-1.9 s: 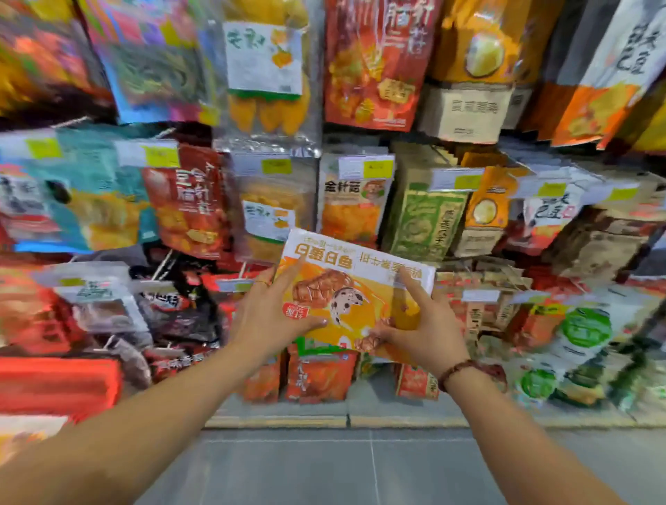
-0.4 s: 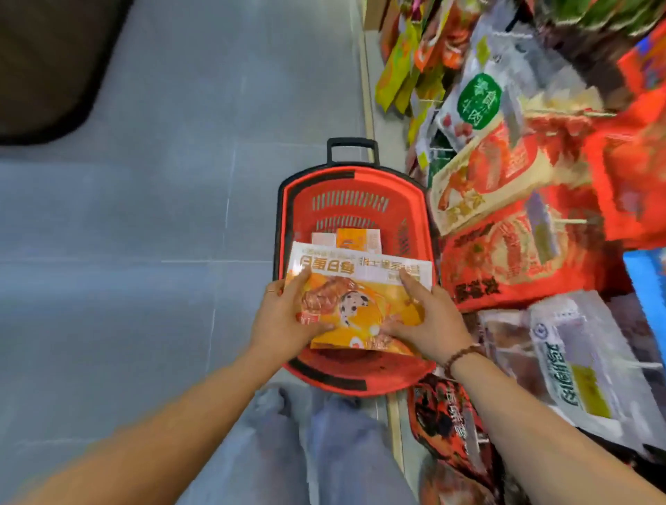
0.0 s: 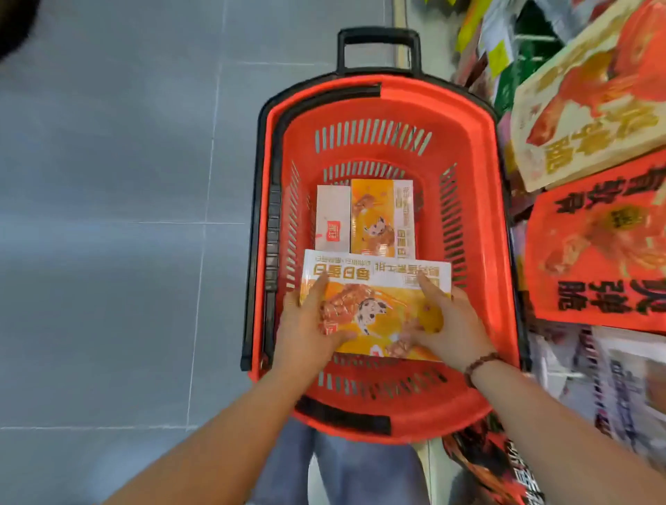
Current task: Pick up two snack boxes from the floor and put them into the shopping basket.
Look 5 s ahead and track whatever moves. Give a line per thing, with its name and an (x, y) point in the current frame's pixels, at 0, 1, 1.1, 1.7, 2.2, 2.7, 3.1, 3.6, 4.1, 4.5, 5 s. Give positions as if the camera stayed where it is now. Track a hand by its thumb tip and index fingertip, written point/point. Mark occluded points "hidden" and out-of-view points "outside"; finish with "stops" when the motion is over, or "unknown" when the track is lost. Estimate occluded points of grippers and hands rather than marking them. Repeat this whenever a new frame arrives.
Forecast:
yellow and white snack box: (375, 305) (364, 310) (363, 311) (362, 317) stops
left hand: (356, 331)/(323, 269) (352, 329)/(334, 280) (351, 329)/(334, 280) (416, 233)/(413, 175) unknown
right hand: (397, 333)/(417, 268) (383, 321)/(396, 280) (383, 321)/(395, 279) (418, 256)/(443, 223) outside unknown

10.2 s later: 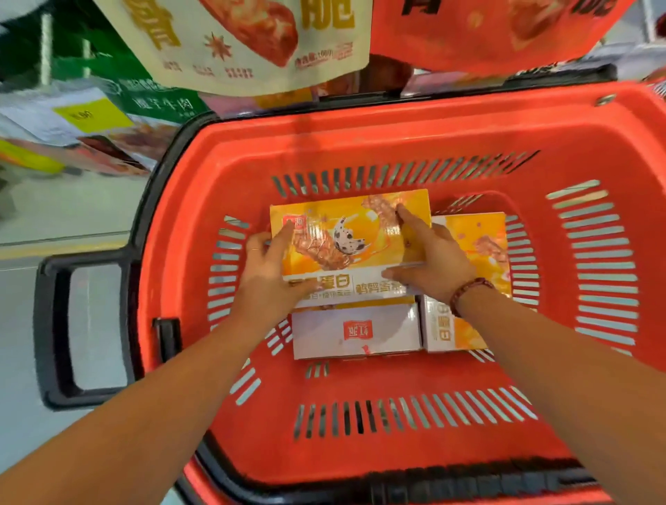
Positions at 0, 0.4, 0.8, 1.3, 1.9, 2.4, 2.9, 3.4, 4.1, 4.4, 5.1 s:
yellow and white snack box: (351, 248) (380, 252) stops
left hand: (317, 285)/(289, 226) (371, 270)/(336, 190) unknown
right hand: (383, 269)/(401, 203) (430, 253)/(459, 192) unknown

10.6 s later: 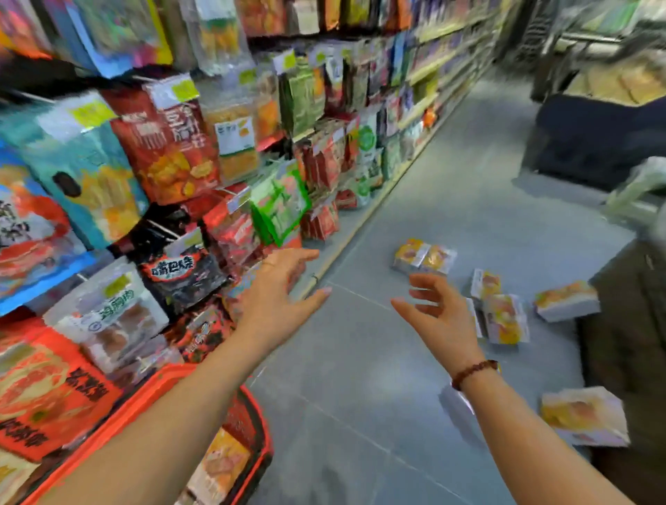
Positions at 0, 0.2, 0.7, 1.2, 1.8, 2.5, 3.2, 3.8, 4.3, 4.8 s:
yellow and white snack box: (471, 318) (471, 318) (471, 318) (471, 318) (471, 318) (464, 313) (483, 268) (544, 120) (537, 75) (454, 100)
left hand: (331, 286)/(318, 258) (399, 264)/(389, 232) (445, 188)/(443, 169) (492, 184)/(495, 172) (504, 242)/(509, 234) (461, 308)/(468, 303) (474, 264)/(482, 253) (524, 127)/(529, 107) (513, 90)/(511, 61) (435, 119)/(419, 91)
right hand: (393, 300)/(408, 279) (451, 282)/(469, 265) (478, 226)/(492, 212) (514, 220)/(527, 209) (518, 270)/(530, 270) (457, 319)/(478, 325) (480, 276)/(503, 278) (545, 135)/(575, 119) (538, 91)/(558, 63) (457, 113)/(458, 81)

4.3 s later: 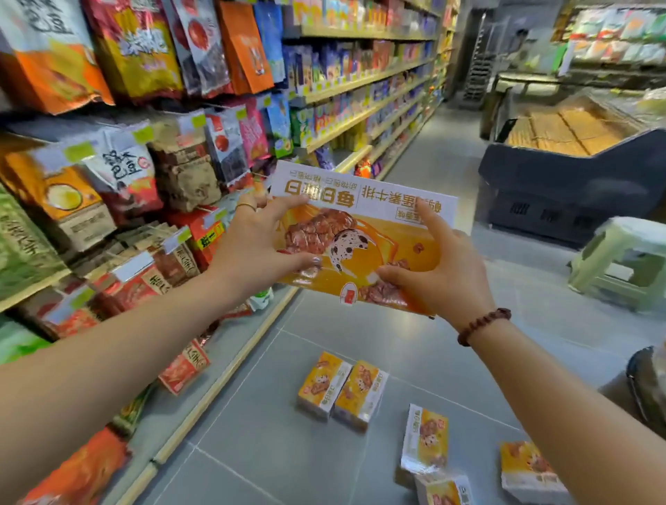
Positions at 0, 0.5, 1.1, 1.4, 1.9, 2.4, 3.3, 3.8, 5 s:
yellow and white snack box: (359, 238) (81, 364) hidden hidden hidden hidden outside outside hidden
left hand: (321, 260)/(311, 194) (14, 428)/outside unknown
right hand: (378, 264)/(420, 195) (107, 388)/(138, 274) unknown

